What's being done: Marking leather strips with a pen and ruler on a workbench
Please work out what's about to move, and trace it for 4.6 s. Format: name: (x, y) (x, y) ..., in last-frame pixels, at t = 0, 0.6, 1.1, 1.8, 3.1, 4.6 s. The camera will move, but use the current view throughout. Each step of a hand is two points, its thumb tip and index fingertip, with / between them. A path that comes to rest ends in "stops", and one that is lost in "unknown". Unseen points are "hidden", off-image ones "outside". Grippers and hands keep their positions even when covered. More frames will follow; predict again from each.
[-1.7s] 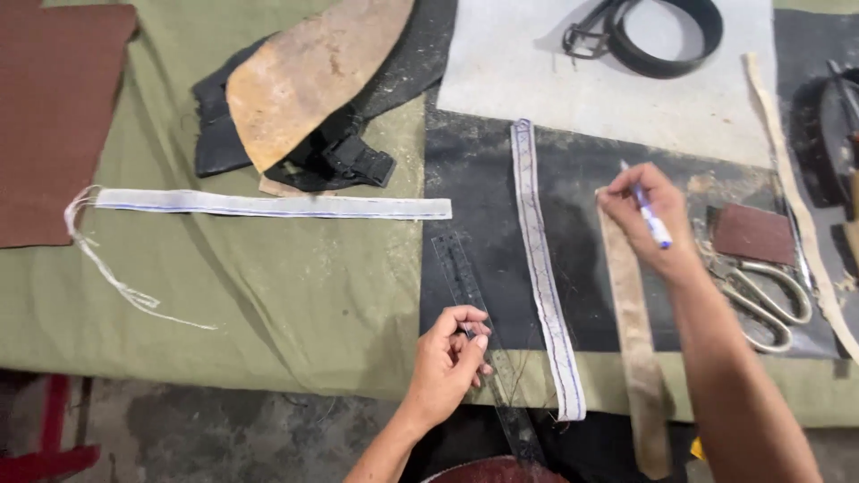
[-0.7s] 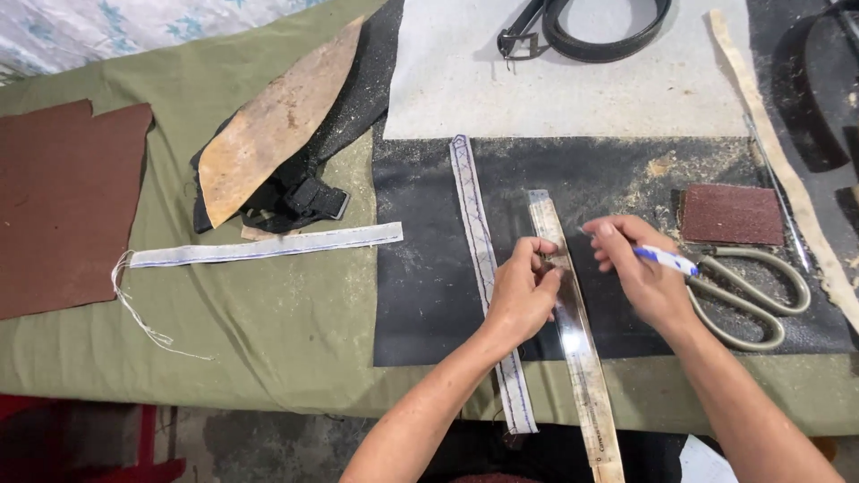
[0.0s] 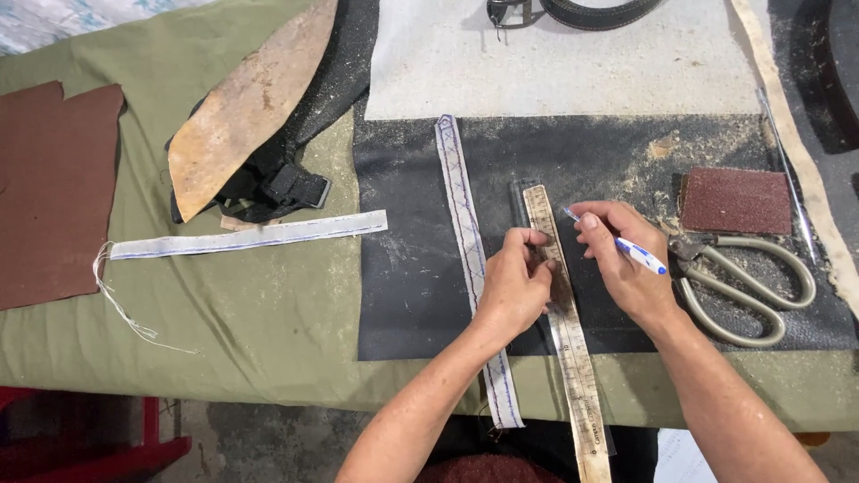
blue and white pen: (620, 244) (596, 232) (590, 231) (588, 222) (607, 255) (601, 291)
right hand: (586, 215)/(574, 211) (567, 209)/(565, 204) (562, 209)/(559, 206) (561, 200)/(558, 206) (573, 232)/(571, 239) (573, 260)/(569, 263)

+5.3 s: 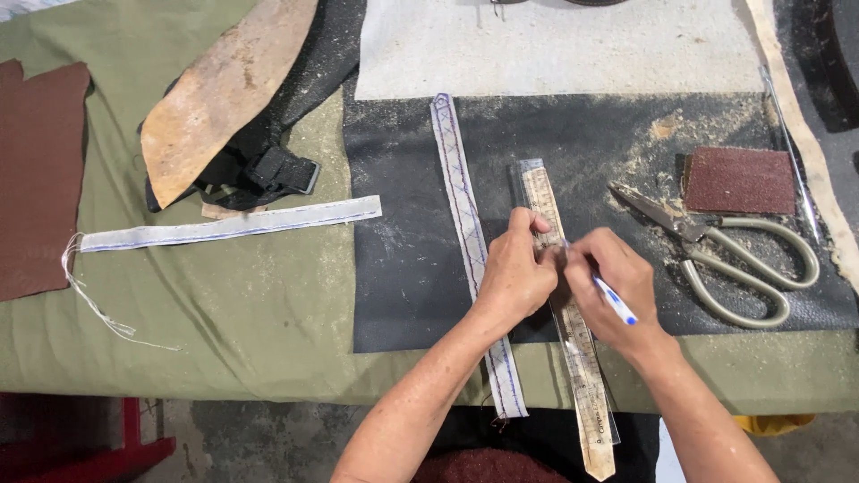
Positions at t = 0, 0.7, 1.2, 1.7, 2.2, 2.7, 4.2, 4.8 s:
blue and white pen: (603, 286) (634, 288) (622, 281) (615, 280) (604, 297) (690, 364) (625, 320) (606, 321)
clear plastic ruler: (565, 302) (568, 339) (572, 333) (578, 334) (577, 336) (542, 323) (577, 350) (575, 346)
left hand: (555, 252)/(544, 233) (559, 279)/(549, 265) (560, 276)/(552, 261) (563, 274)/(556, 257) (563, 277)/(556, 259) (542, 289)/(531, 264) (563, 294)/(544, 269) (558, 290)/(542, 270)
right hand: (578, 252)/(573, 261) (604, 256)/(599, 262) (594, 252)/(589, 258) (589, 253)/(584, 258) (582, 266)/(577, 275) (650, 319)/(637, 320) (596, 285)/(592, 285) (582, 286)/(582, 293)

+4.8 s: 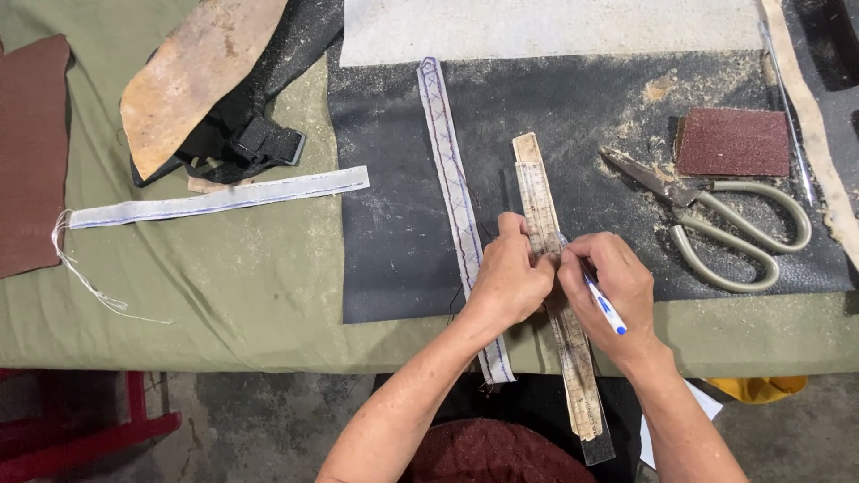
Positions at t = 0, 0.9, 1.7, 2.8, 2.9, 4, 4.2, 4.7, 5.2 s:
blue and white pen: (593, 286) (618, 307) (596, 303) (632, 339) (624, 333) (605, 327) (599, 315) (631, 352) (621, 344)
left hand: (546, 257)/(531, 238) (547, 257)/(530, 237) (547, 259)/(531, 235) (558, 268)/(536, 251) stops
right hand: (570, 251)/(570, 259) (595, 268)/(591, 275) (577, 264)/(571, 276) (606, 301)/(604, 305) (599, 298)/(597, 302) (581, 292)/(582, 299) (577, 284)/(577, 292) (599, 314)/(597, 322) (595, 306)/(595, 310)

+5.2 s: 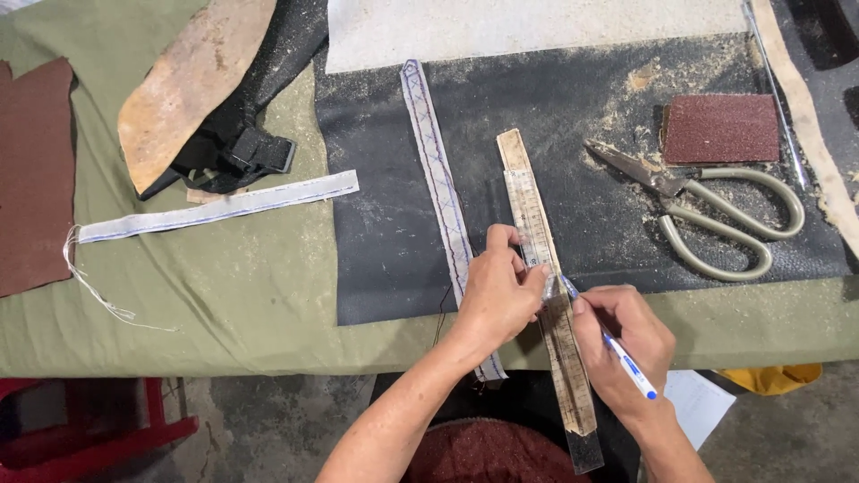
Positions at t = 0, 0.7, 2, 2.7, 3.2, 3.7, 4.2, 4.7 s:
blue and white pen: (609, 339) (602, 333) (651, 358) (617, 361) (603, 357) (604, 350) (635, 381) (626, 376)
clear plastic ruler: (554, 319) (552, 320) (556, 344) (560, 342) (557, 340) (557, 340) (550, 350) (559, 349)
left hand: (546, 266)/(526, 247) (546, 263)/(525, 245) (545, 302)/(510, 244) (552, 298)/(515, 237) (550, 296)/(514, 233) (547, 298)/(514, 233) (547, 307)/(530, 260) (553, 309)/(542, 275)
right hand: (583, 301)/(583, 306) (579, 300)/(574, 305) (617, 320)/(617, 324) (589, 321)/(589, 323) (577, 314)/(577, 318) (580, 310)/(577, 318) (608, 337)/(606, 342) (596, 332)/(595, 335)

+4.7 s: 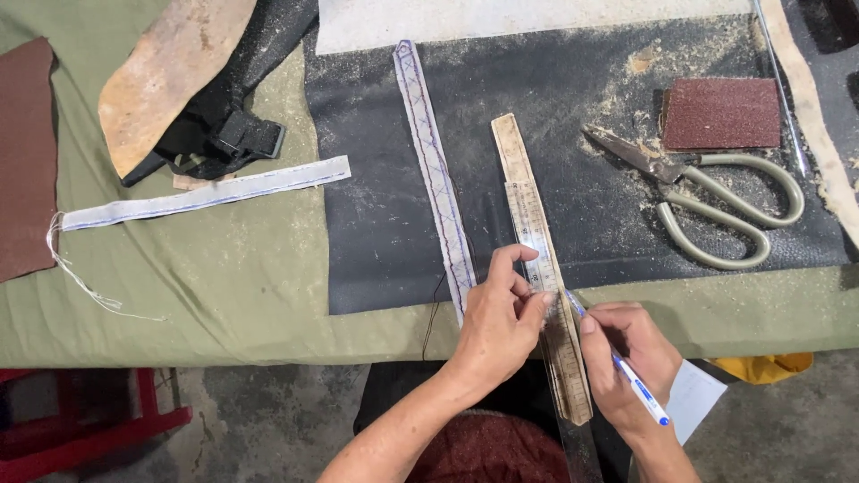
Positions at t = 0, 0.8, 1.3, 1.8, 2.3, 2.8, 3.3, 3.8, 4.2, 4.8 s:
blue and white pen: (620, 362) (618, 359) (612, 356) (596, 356) (670, 430) (616, 417) (569, 325) (576, 332) (611, 352) (600, 301)
clear plastic ruler: (553, 335) (555, 336) (557, 335) (555, 335) (540, 343) (456, 340) (418, 337) (476, 341) (515, 322) (518, 317)
tan leather strip with pointed end: (544, 266) (544, 266) (544, 266) (544, 266) (544, 266) (546, 269) (513, 190) (513, 192) (510, 181) (510, 181)
left hand: (548, 295)/(537, 260) (547, 294)/(540, 270) (547, 294)/(542, 274) (544, 294)/(543, 272) (537, 303)/(531, 283) (447, 297)/(439, 279) (415, 308)/(409, 285) (479, 269)/(481, 258) (514, 257)/(511, 243) (516, 252)/(513, 245)
right hand: (590, 318)/(590, 321) (590, 318)/(588, 321) (584, 315)/(585, 318) (571, 313)/(574, 319) (643, 384)/(632, 371) (577, 384)/(589, 395) (536, 298)/(550, 309) (544, 307)/(554, 314) (590, 321)/(583, 297) (573, 260)/(566, 253)

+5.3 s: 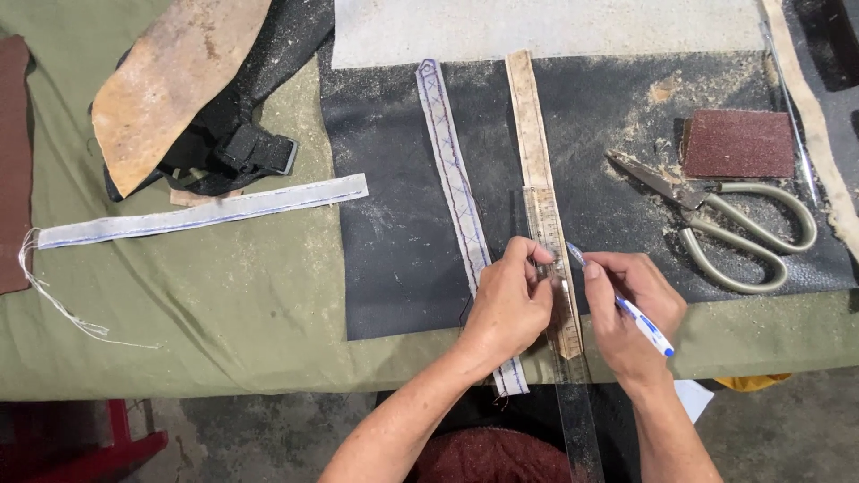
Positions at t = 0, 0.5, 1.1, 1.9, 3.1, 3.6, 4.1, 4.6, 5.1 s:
blue and white pen: (621, 302) (616, 304) (617, 303) (596, 315) (629, 354) (609, 342) (604, 340) (610, 343) (607, 329)
right hand: (596, 259)/(587, 260) (592, 262)/(586, 262) (595, 262)/(589, 261) (573, 273)/(572, 277) (604, 312)/(598, 315) (587, 303)/(587, 305) (587, 301)/(588, 308) (592, 306)/(590, 310) (588, 289)/(588, 295)

